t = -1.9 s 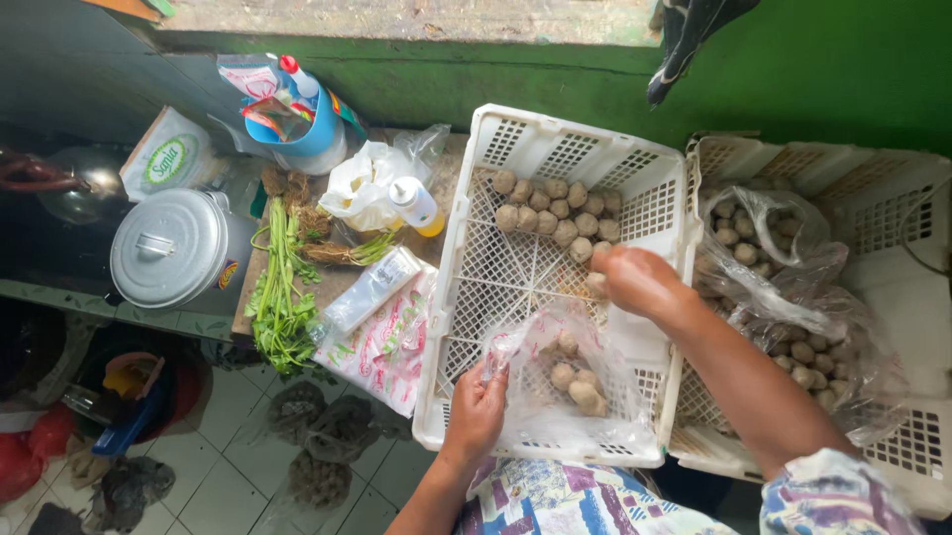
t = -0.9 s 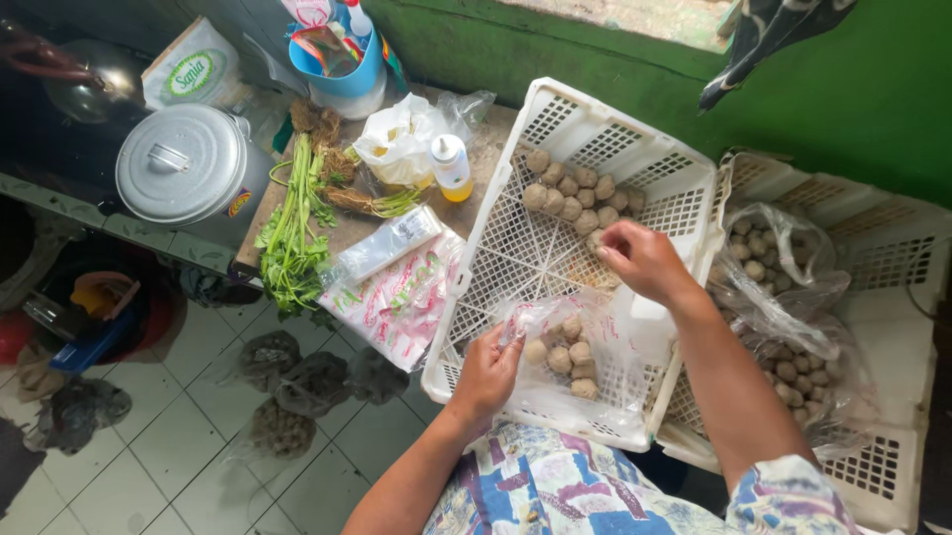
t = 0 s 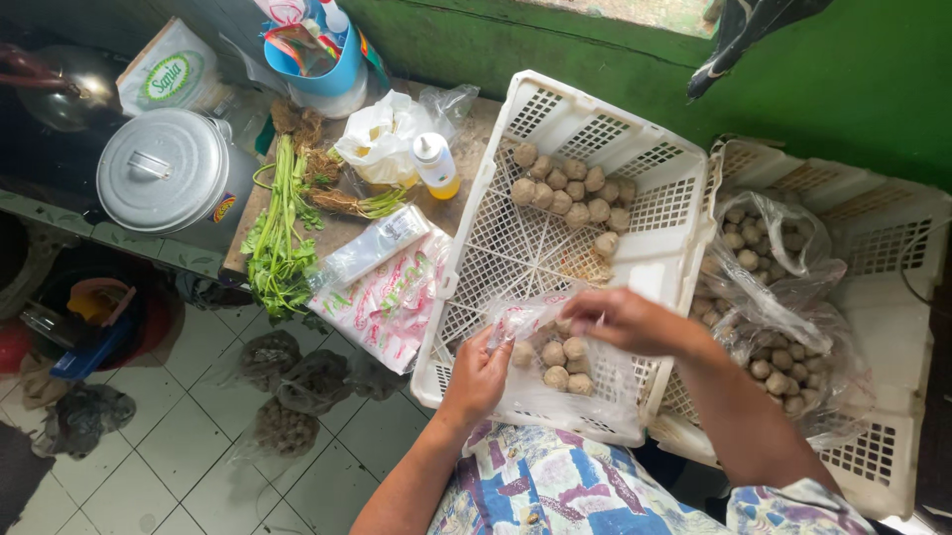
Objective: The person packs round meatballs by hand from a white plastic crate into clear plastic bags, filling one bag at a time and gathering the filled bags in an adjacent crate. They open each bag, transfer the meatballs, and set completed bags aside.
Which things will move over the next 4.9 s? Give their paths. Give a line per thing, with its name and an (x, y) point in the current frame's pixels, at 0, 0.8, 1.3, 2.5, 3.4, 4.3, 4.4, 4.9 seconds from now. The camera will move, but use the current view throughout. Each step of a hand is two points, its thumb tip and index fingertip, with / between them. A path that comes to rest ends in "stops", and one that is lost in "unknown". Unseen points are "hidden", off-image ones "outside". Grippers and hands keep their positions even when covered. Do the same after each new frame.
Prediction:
clear plastic bag with pink print: (562, 361) (577, 350) (569, 349) (558, 342) (564, 349) stops
round meatball: hidden hidden hidden hidden hidden (603, 192) (606, 192) (600, 226)
left hand: (510, 343)/(519, 332) (543, 325)/(555, 321) (543, 324)/(556, 325) (506, 324)/(518, 316) (519, 333)/(530, 328) stops
right hand: (575, 326)/(565, 314) (649, 243)/(652, 233) (583, 359)/(593, 334) (588, 214)/(581, 203) (596, 243)/(589, 226) (585, 244)/(587, 235) (600, 216)/(599, 197) (594, 230)/(594, 207)

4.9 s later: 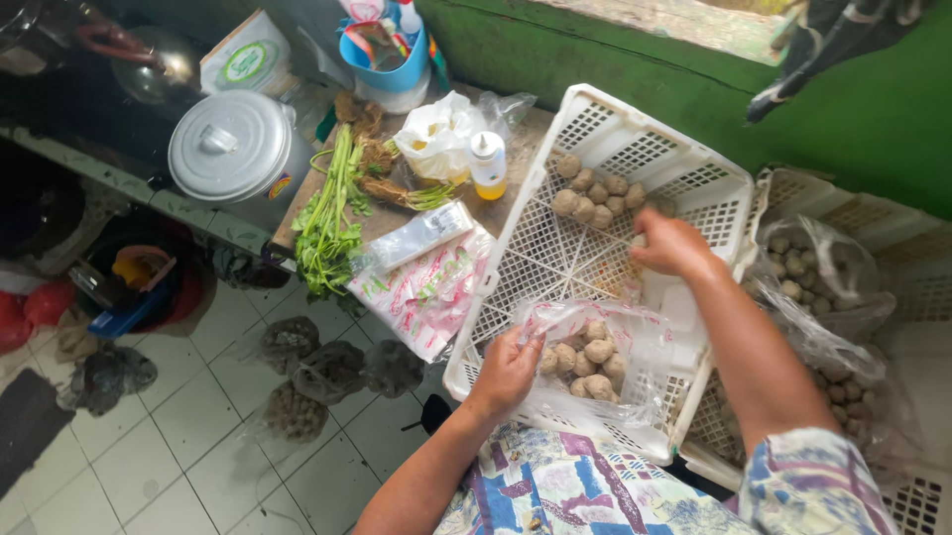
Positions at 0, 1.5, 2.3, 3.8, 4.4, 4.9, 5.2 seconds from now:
round meatball: hidden hidden hidden hidden hidden (630, 227) (670, 257)
right hand: (631, 250)/(633, 228) (614, 305)/(605, 287) (618, 266)/(615, 251) (601, 351)/(591, 337) (621, 226)/(637, 194) (619, 235)/(637, 206) (661, 268)/(653, 254)

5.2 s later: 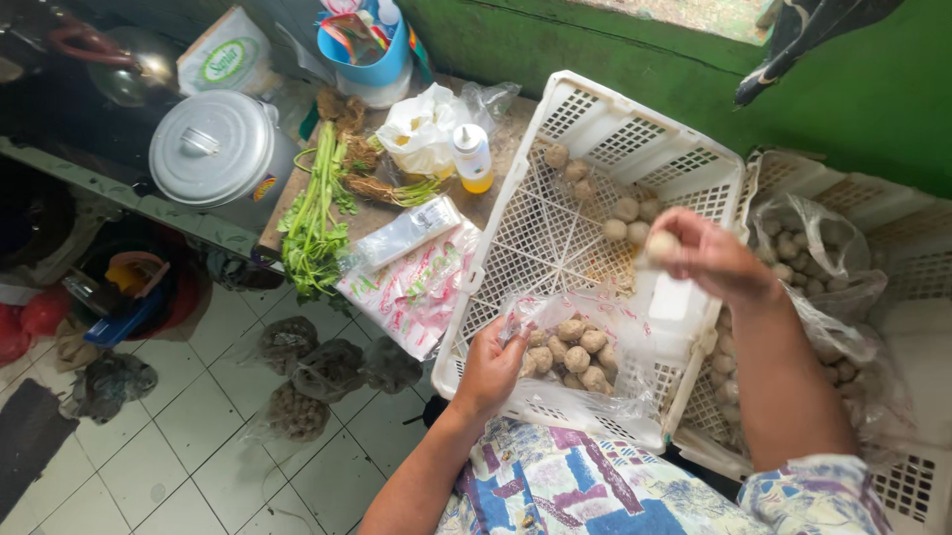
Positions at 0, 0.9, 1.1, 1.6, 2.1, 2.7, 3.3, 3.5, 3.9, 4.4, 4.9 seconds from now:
round meatball: hidden hidden hidden hidden (626, 212) (626, 212) (614, 228) (597, 342) hidden hidden hidden
round meatball: hidden (644, 209) (644, 209) (644, 209) (644, 209) (644, 209) (644, 209) (644, 209) (615, 248) (580, 296) (546, 342)
right hand: (652, 258)/(643, 243) (618, 277)/(614, 267) (611, 285)/(609, 266) (616, 246)/(613, 224) (616, 250)/(611, 231) (595, 273)/(587, 259) (601, 245)/(598, 229) (606, 358)/(584, 333) (619, 221)/(621, 192) (635, 231)/(640, 204) (592, 327)/(575, 311)

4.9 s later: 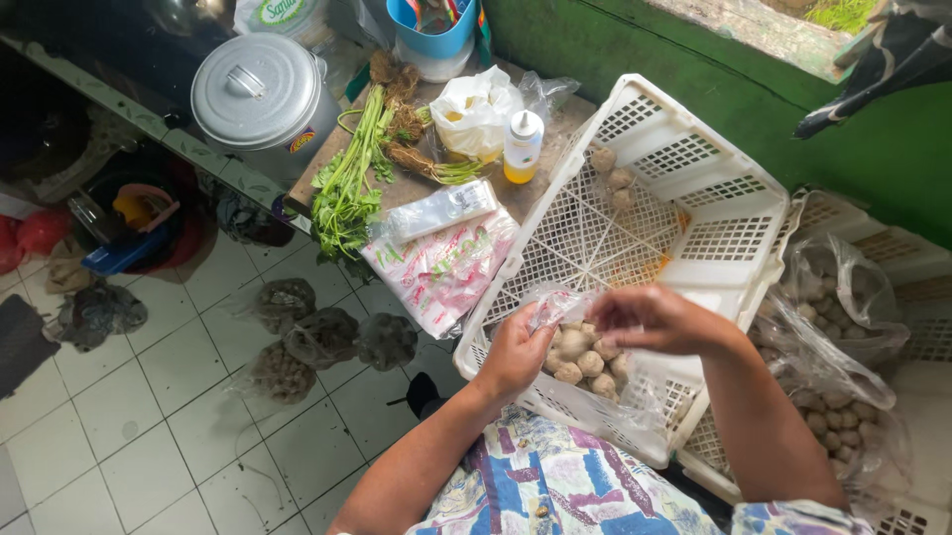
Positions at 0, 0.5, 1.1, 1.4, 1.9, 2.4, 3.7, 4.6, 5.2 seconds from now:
round meatball: hidden hidden hidden hidden hidden hidden (695, 255) (666, 286) (647, 306)
left hand: (556, 324)/(569, 309) (555, 314)/(566, 300) (564, 318)/(571, 305) (556, 325)/(568, 311) (548, 335)/(560, 319) (575, 318)/(583, 308) (564, 313)/(568, 323) (527, 299)/(532, 310) (540, 308)/(548, 316)
right hand: (616, 336)/(600, 317) (604, 218)/(607, 188) (611, 361)/(588, 334) (661, 201)/(666, 187) (652, 273)/(656, 247) (644, 269)/(654, 258) (643, 391)/(663, 371) (667, 260)/(658, 247) (653, 305)/(642, 291)

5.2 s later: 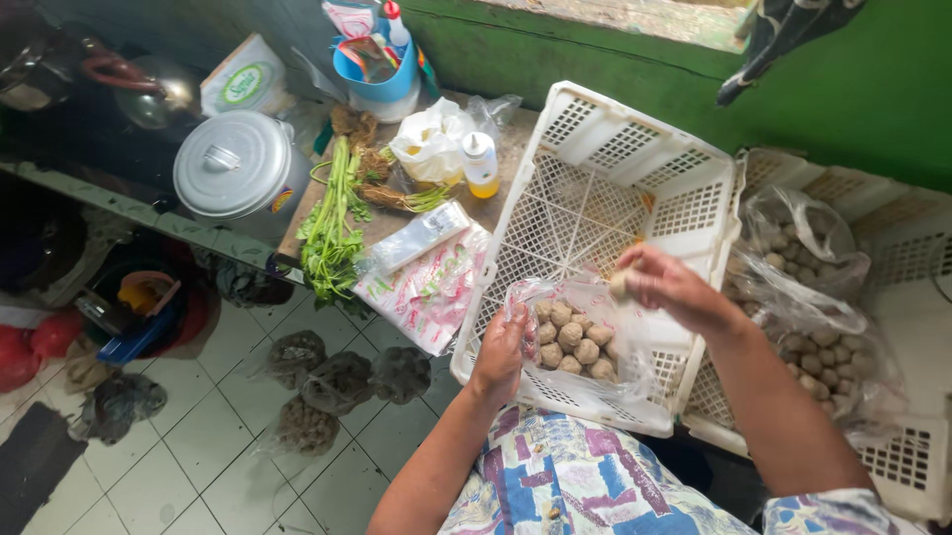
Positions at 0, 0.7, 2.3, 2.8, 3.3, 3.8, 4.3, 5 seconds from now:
left hand: (522, 305)/(531, 312) (535, 321)/(541, 332) (513, 362)/(521, 365) (536, 340)/(540, 337) (571, 347)/(554, 331) (552, 321)/(561, 303) (604, 361)/(596, 308) (602, 367)/(578, 373)
right hand: (625, 281)/(614, 271) (625, 368)/(632, 352) (866, 323)/(863, 313) unknown

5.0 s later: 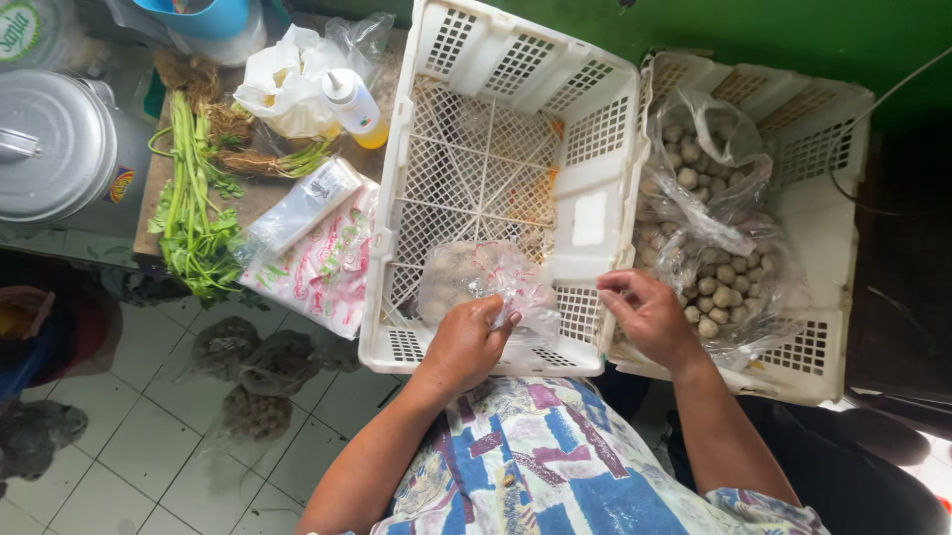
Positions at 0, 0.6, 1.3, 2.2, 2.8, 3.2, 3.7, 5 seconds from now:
clear plastic bag with pink print: (483, 290) (478, 284) (498, 288) (513, 294) (510, 290) (505, 295) (500, 296) (489, 286)
left hand: (518, 316)/(496, 325) (509, 297)/(504, 286) (453, 304)/(418, 263) (442, 278)/(440, 268) (454, 240)/(460, 239) (496, 289)/(491, 256) (468, 291)/(460, 263) (454, 290)/(407, 247)
right hand: (601, 298)/(597, 285) (556, 321)/(557, 284) (574, 269)/(563, 251) (593, 291)/(582, 283) (582, 295)/(571, 286) (530, 312)/(557, 276) (606, 270)/(624, 260) (596, 292)/(600, 274)

